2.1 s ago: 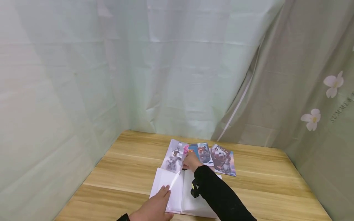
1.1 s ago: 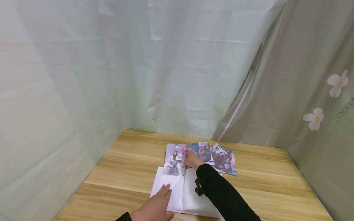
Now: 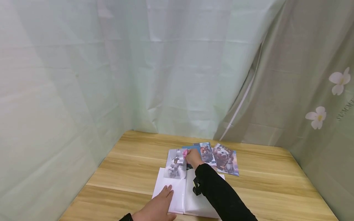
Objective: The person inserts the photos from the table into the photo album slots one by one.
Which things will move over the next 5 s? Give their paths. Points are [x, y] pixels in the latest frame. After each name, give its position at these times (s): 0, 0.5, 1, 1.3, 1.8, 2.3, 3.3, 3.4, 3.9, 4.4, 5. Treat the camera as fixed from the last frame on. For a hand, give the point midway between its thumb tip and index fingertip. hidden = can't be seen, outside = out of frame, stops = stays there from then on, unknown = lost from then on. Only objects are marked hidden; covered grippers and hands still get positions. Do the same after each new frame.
grey photo with pink flowers: [176, 164] [176, 167] [175, 169] [175, 171] [175, 171] [175, 172] [174, 179] [174, 180] [174, 184] [174, 185] [175, 187]

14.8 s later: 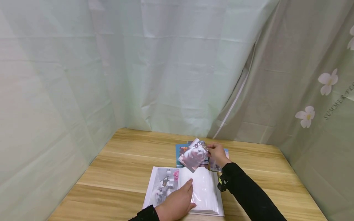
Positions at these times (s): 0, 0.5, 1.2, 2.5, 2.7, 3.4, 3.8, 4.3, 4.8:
photo of a white animal with a crown: [194, 155] [197, 157] [195, 157] [193, 161] [193, 164] [194, 174] [195, 177] stops
right hand: [202, 148] [204, 148] [200, 145] [195, 148] [194, 150] [192, 158] [193, 162] [192, 162] [188, 161]

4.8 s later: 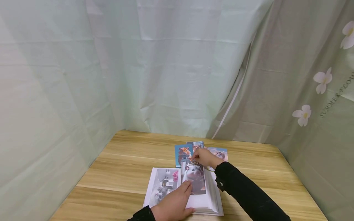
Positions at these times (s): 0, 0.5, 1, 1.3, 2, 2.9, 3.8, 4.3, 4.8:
photo of a white animal with a crown: [194, 177] [194, 180] [193, 184] [193, 185] [194, 186] [189, 175] hidden hidden hidden
left hand: [188, 199] [188, 199] [188, 200] [188, 198] [189, 198] [187, 186] [154, 186] [152, 195] [153, 198]
right hand: [188, 161] [187, 162] [186, 167] [186, 168] [189, 164] [206, 153] [219, 147] [217, 150] [216, 153]

